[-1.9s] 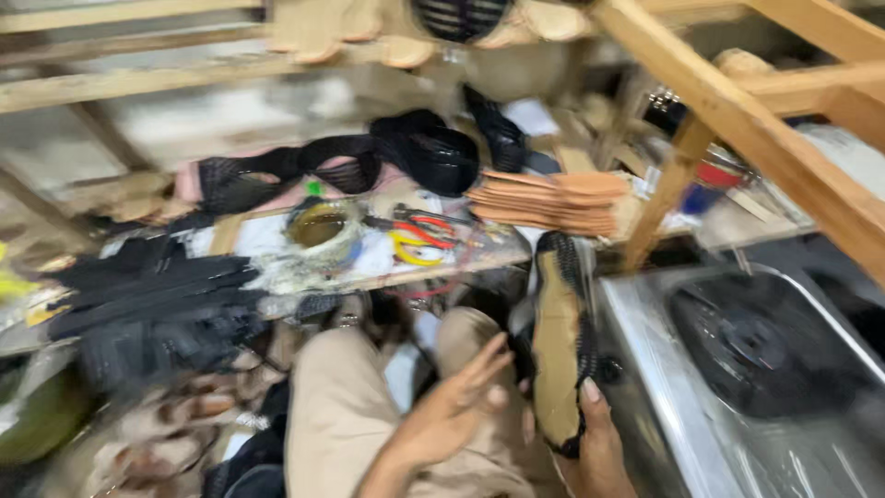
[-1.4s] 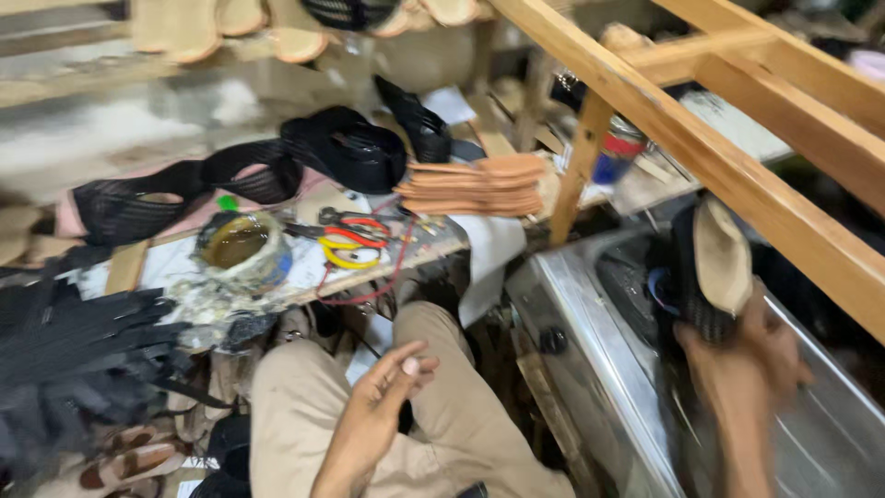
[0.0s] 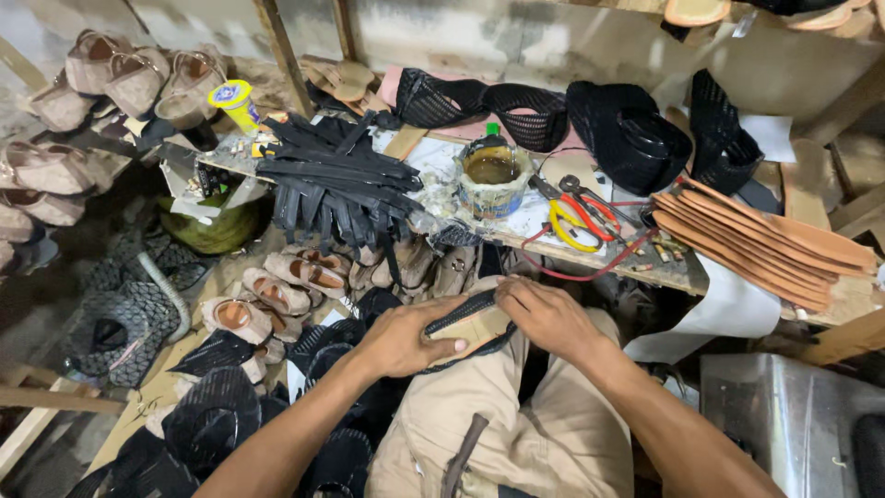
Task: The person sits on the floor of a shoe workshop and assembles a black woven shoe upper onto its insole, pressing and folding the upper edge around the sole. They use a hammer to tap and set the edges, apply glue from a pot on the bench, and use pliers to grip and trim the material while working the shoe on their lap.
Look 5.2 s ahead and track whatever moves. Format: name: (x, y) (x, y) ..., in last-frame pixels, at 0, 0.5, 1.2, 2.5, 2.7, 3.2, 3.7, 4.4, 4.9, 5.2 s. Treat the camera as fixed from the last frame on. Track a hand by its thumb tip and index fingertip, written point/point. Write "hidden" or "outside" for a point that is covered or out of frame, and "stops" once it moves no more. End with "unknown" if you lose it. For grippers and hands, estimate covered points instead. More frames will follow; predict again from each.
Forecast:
black woven shoe with tan insole: (470, 329) (466, 313) (472, 298) (452, 331) (455, 329) (461, 319) (458, 336) (434, 329) (464, 324) (437, 332)
metal pincer pliers: (592, 202) (578, 194) (587, 189) (478, 349) (474, 354) (454, 360) (486, 358) (468, 353) (499, 325) (488, 322)
left hand: (461, 347)/(460, 296) (461, 322)/(446, 288) (462, 305)/(453, 282) (434, 321)/(440, 303) (440, 324)/(442, 301) (443, 331)/(438, 303) (453, 328)/(454, 301) (448, 294)/(453, 274) (467, 307)/(470, 272) (457, 292)/(462, 267)
right hand: (510, 314)/(499, 299) (570, 204)/(580, 191) (587, 177)/(597, 178) (487, 367)/(492, 361) (493, 375)/(489, 365) (488, 386)/(481, 366) (504, 381)/(504, 374) (487, 375)/(487, 365) (497, 346)/(503, 348) (484, 327)/(485, 347)

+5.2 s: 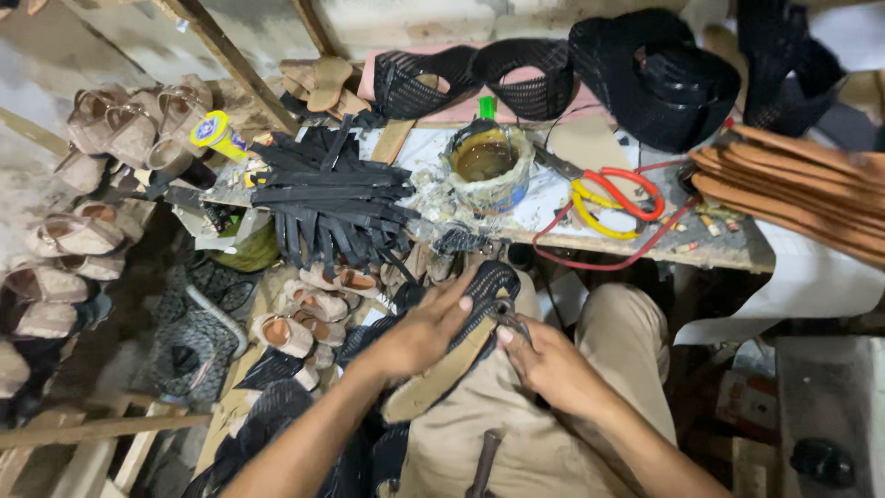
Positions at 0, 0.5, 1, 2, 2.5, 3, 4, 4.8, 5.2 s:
black woven shoe with tan insole: (454, 346) (454, 348) (488, 338) (589, 333) (566, 333) (569, 342) (576, 338) (595, 350) (603, 350)
metal pincer pliers: (512, 322) (519, 322) (605, 161) (630, 166) stops
left hand: (468, 302)/(472, 268) (473, 319)/(466, 270) (498, 299)/(459, 244) (540, 350)/(544, 316) (538, 334)/(532, 323) (559, 352)/(523, 292) (552, 324)/(520, 285) (578, 359)/(547, 281) (580, 346)/(554, 284)
right hand: (505, 332)/(510, 352) (517, 341)/(521, 336) (591, 202)/(608, 151) (570, 357)/(567, 345) (585, 348)/(593, 345) (581, 363)/(601, 305) (593, 375)/(606, 348) (601, 342)/(606, 314) (617, 387)/(633, 367)

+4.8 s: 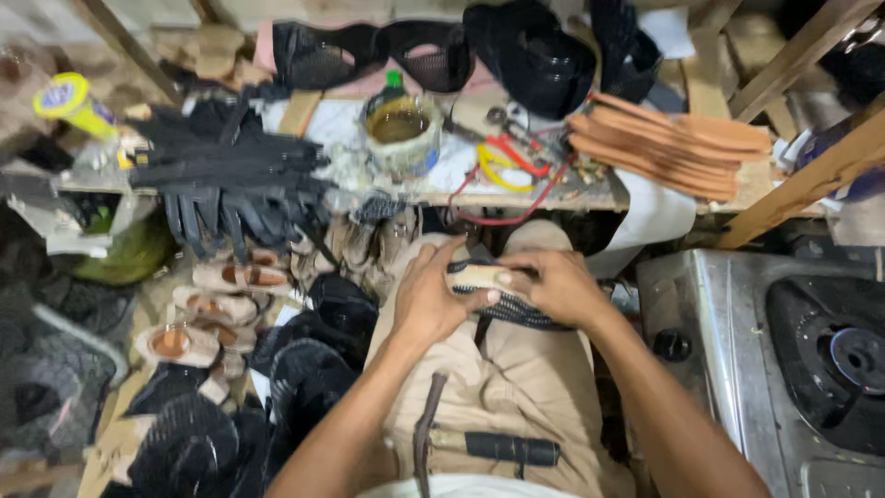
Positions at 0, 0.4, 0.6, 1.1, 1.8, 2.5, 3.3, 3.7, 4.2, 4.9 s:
black woven shoe with tan insole: (505, 290) (511, 288) (518, 287) (521, 288) (521, 289) (509, 287) (519, 291) stops
left hand: (493, 299)/(460, 235) (493, 287)/(467, 237) (507, 307)/(504, 249) (507, 307)/(501, 250) (515, 306)/(500, 231) (515, 313)/(495, 235) (511, 288)/(494, 237) (521, 324)/(514, 249) (519, 320)/(506, 247) (523, 298)/(512, 246)
right hand: (509, 284)/(511, 261) (525, 318)/(536, 298) (526, 326)/(536, 306) (529, 319)/(536, 308) (534, 315)/(543, 279) (526, 294)/(534, 279) (527, 318)/(552, 265) (547, 323)/(544, 296) (544, 310)/(556, 284) (533, 314)/(540, 301)

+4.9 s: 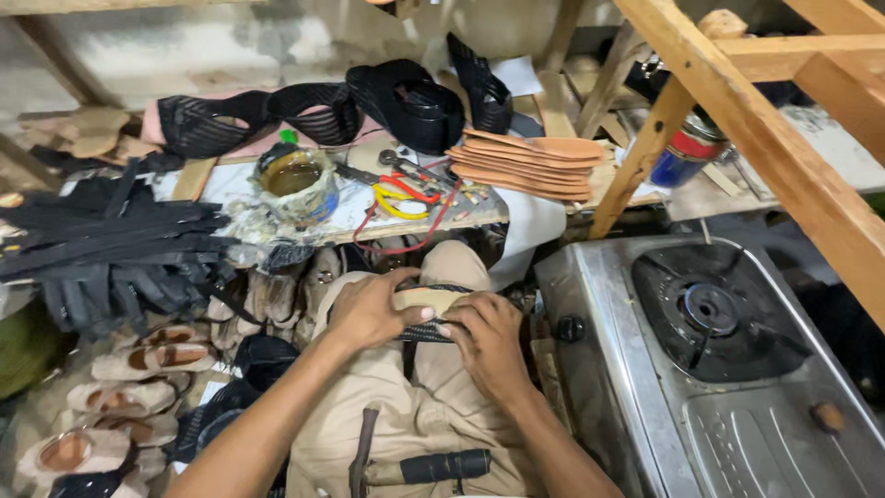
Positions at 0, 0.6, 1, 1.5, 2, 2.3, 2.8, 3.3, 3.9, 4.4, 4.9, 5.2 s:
black woven shoe with tan insole: (431, 308) (421, 318) (419, 306) (396, 303) (382, 263) (370, 278) (392, 291) (385, 291) (372, 287) (389, 292) (402, 313) (398, 311)
hammer with black-wrapped handle: (412, 469) (412, 469) (412, 469) (412, 469) (412, 469) (412, 469) (465, 374) (468, 317) (395, 285) (368, 307) (520, 294) (411, 381)
left hand: (433, 317)/(418, 272) (419, 328)/(412, 278) (425, 339)/(417, 282) (373, 318)/(336, 253) (368, 296)/(322, 254) (358, 293)/(305, 262) (353, 290)/(305, 262) (347, 287)/(300, 260) (351, 291)/(309, 266) (332, 293)/(309, 270) (357, 330)/(332, 295) (354, 340)/(343, 297)
right hand: (446, 330)/(450, 317) (430, 331)/(438, 287) (432, 322)/(438, 279) (427, 325)/(435, 261) (389, 282)/(383, 239) (384, 303)/(379, 263) (451, 390)/(444, 366) (466, 318)/(465, 330) (408, 303)/(420, 323) (411, 304)/(409, 321) (520, 307)/(488, 322) (425, 384)/(422, 357)

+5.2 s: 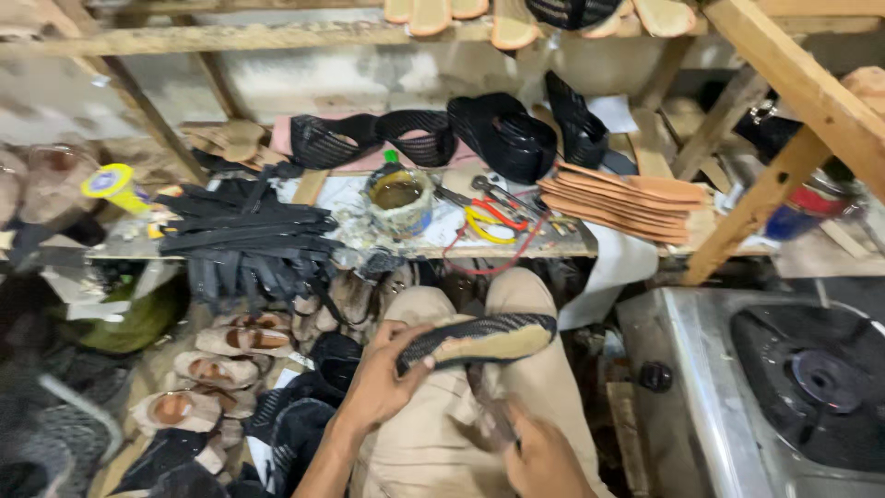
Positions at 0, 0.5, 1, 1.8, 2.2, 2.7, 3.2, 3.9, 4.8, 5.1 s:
black woven shoe with tan insole: (477, 342) (393, 330) (388, 336) (391, 316) (374, 320) (419, 312) (404, 309) (403, 308) (373, 316) (389, 304)
metal pincer pliers: (501, 194) (501, 194) (501, 194) (480, 186) (480, 190) (467, 217) (455, 241) (421, 335) (400, 339) (401, 332)
hammer with black-wrapped handle: (495, 419) (428, 483) stops
left hand: (432, 364)/(426, 320) (398, 356)/(375, 319) (359, 357)/(357, 329) (381, 366)/(359, 326) (372, 374)/(346, 325) (416, 352)/(387, 306) (392, 345)/(373, 309) (395, 346)/(371, 320) (365, 349)/(343, 315) (379, 343)/(358, 301)
right hand: (496, 420)/(495, 391) (422, 324)/(411, 307) (413, 329)/(404, 314) (469, 192)/(485, 189) (462, 215)/(476, 207) (456, 331)/(456, 315) (435, 246)/(439, 253) (424, 346)/(428, 335) (429, 342)/(415, 330) (427, 335)/(423, 327)

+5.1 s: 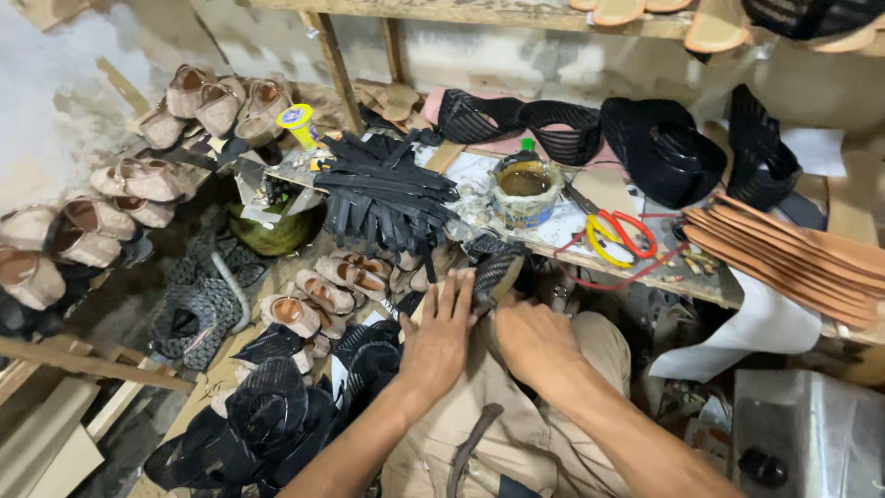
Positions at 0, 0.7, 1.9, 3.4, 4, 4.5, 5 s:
black woven shoe with tan insole: (491, 288) (493, 281) (502, 298) (510, 314) (514, 311) (511, 321) (548, 352)
metal pincer pliers: (493, 318) (502, 304) (541, 259) (485, 367) (608, 237) (644, 228) (644, 228)
left hand: (471, 320)/(464, 276) (482, 301)/(476, 263) (493, 301)/(491, 274) (477, 338)/(478, 304) (479, 325)/(479, 294) (495, 317)/(505, 294) (511, 389)/(535, 335)
right hand: (518, 329)/(517, 321) (513, 318)/(516, 312) (522, 280)/(526, 270) (505, 396)/(506, 382) (594, 258)/(617, 236) (565, 293)/(562, 269) (604, 343)/(609, 323)

